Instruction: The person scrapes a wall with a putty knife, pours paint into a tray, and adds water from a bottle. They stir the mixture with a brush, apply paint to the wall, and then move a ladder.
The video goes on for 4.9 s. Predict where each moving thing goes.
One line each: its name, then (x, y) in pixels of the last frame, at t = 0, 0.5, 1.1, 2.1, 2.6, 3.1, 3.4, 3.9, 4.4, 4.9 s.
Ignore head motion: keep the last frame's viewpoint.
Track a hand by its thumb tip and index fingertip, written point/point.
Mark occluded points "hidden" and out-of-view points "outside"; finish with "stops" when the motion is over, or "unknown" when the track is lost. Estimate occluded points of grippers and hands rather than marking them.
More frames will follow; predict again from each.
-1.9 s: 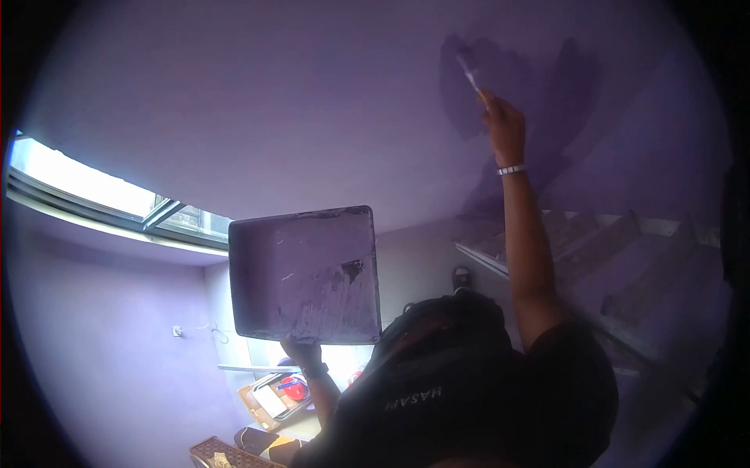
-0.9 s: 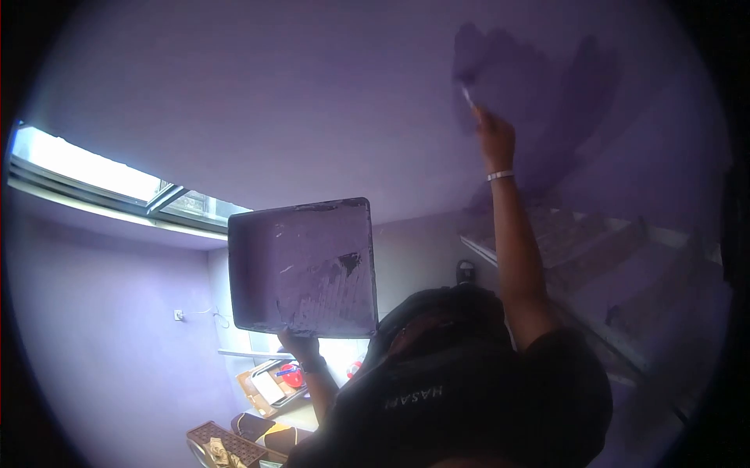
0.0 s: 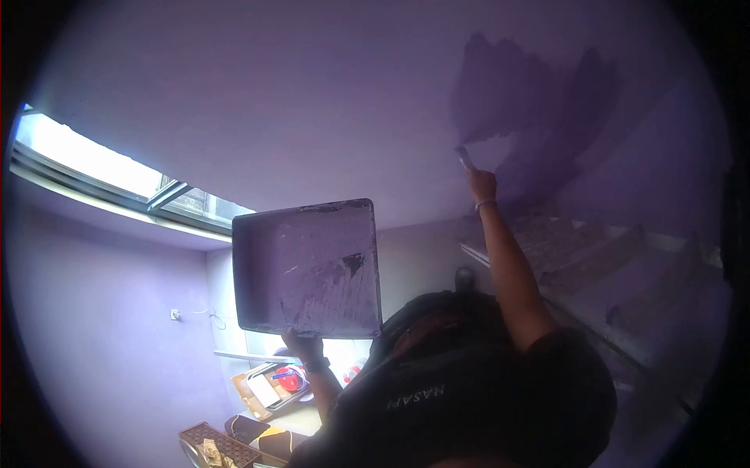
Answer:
paint tray coated in purple: (307, 270) (306, 269) (306, 267) (298, 276) (296, 279) (294, 281) (279, 284) (267, 284) stops
paintbrush with red-tipped handle: (466, 160) (462, 150) (472, 115) (472, 129) (490, 116) (494, 125) (509, 115) (508, 133) (517, 127) (518, 137)
left hand: (299, 323)/(297, 313) (295, 316)/(295, 309) (296, 316)/(296, 305) (296, 320)/(293, 316) (285, 325)/(285, 317) (279, 331)/(282, 320) (264, 346)/(271, 333) (259, 343)/(263, 327) (257, 349)/(261, 331) (260, 345)/(267, 330)
right hand: (468, 160)/(472, 172) (463, 146)/(468, 157) (472, 122)/(479, 130) (476, 126)/(479, 125) (492, 122)/(496, 121) (496, 135)/(497, 139) (513, 132)/(508, 137) (512, 144)/(509, 144) (523, 143)/(521, 138) (521, 147)/(521, 149)

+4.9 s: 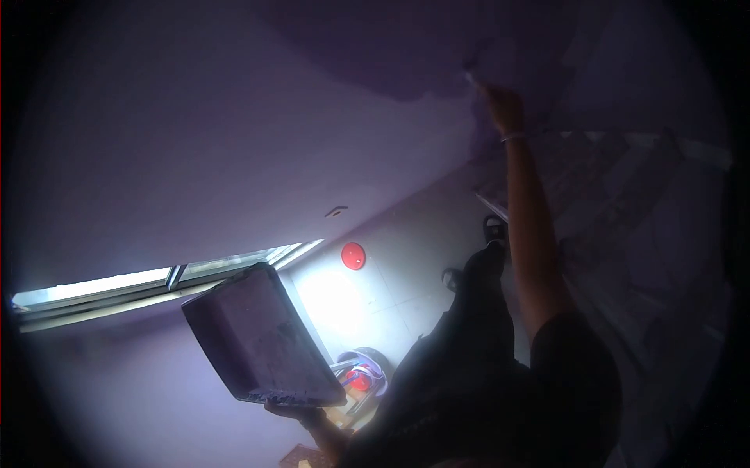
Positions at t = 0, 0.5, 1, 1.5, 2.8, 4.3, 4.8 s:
paint tray coated in purple: (261, 339) (263, 335) (263, 332) (272, 330) (282, 333) outside (304, 445)
paintbrush with red-tipped handle: (472, 78) (487, 75) (488, 95) (476, 110) (397, 195) (299, 416) (299, 416)
left hand: (269, 400)/(276, 381) (270, 393)/(270, 379) (277, 390)/(270, 380) (276, 388)/(277, 377) (302, 366)/(301, 352) outside (350, 462)/(376, 453)
right hand: (481, 89)/(483, 91) (502, 86)/(496, 80) (497, 107)/(491, 97) (484, 117)/(481, 114) (384, 271)/(377, 265) (290, 435)/(304, 444) (272, 426)/(286, 434)

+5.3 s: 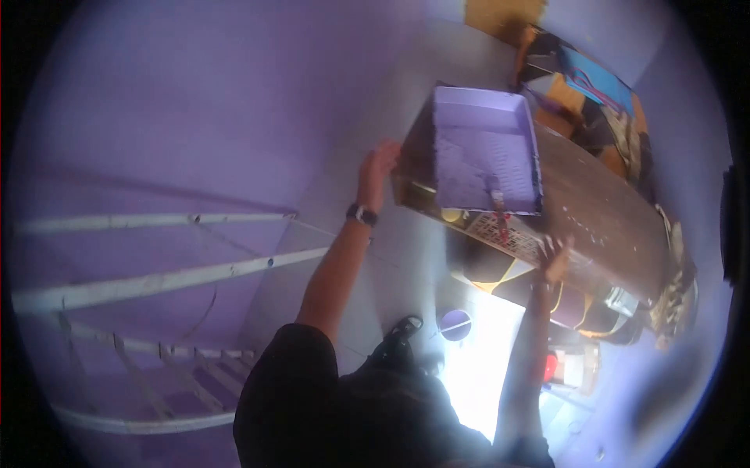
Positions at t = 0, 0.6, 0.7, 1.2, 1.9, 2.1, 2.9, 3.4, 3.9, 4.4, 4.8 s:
white metal stepladder: (158, 310) (158, 310) (158, 310) hidden (42, 292) (64, 297) (96, 317) (101, 332) (102, 349) stops
right hand: (568, 247)/(563, 237) (300, 366)/(295, 366) (206, 350)/(207, 345) (84, 344)/(98, 343) (162, 225)/(174, 240) (155, 234)/(167, 243) (178, 263)/(187, 269) (191, 287)/(200, 291) (177, 358)/(186, 360) (171, 395)/(177, 393) (179, 432)/(184, 430)

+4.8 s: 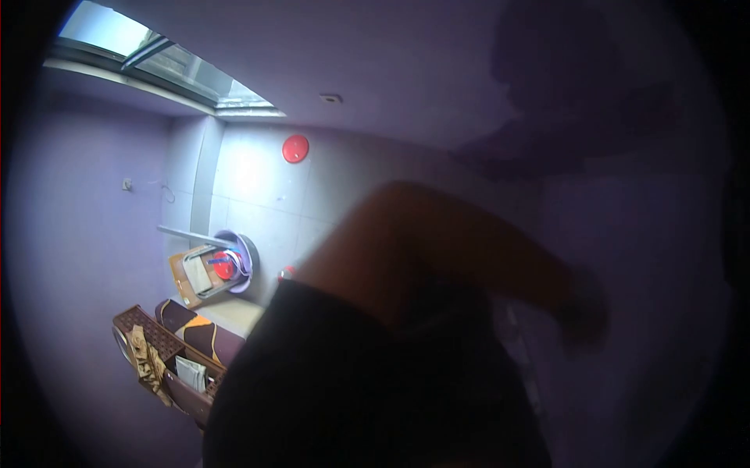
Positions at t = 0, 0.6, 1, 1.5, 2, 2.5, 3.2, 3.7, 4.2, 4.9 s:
left hand: (567, 337)/(575, 323) (349, 300)/(345, 304) (391, 337)/(394, 338) (381, 361)/(386, 360) (355, 450)/(355, 449) outside outside outside outside outside
right hand: (487, 271)/(482, 275) (529, 242)/(529, 246) (445, 193)/(450, 194) (319, 234)/(326, 229) (262, 387)/(266, 383) (304, 465)/(294, 457) outside/(278, 464) outside outside outside/(311, 467)

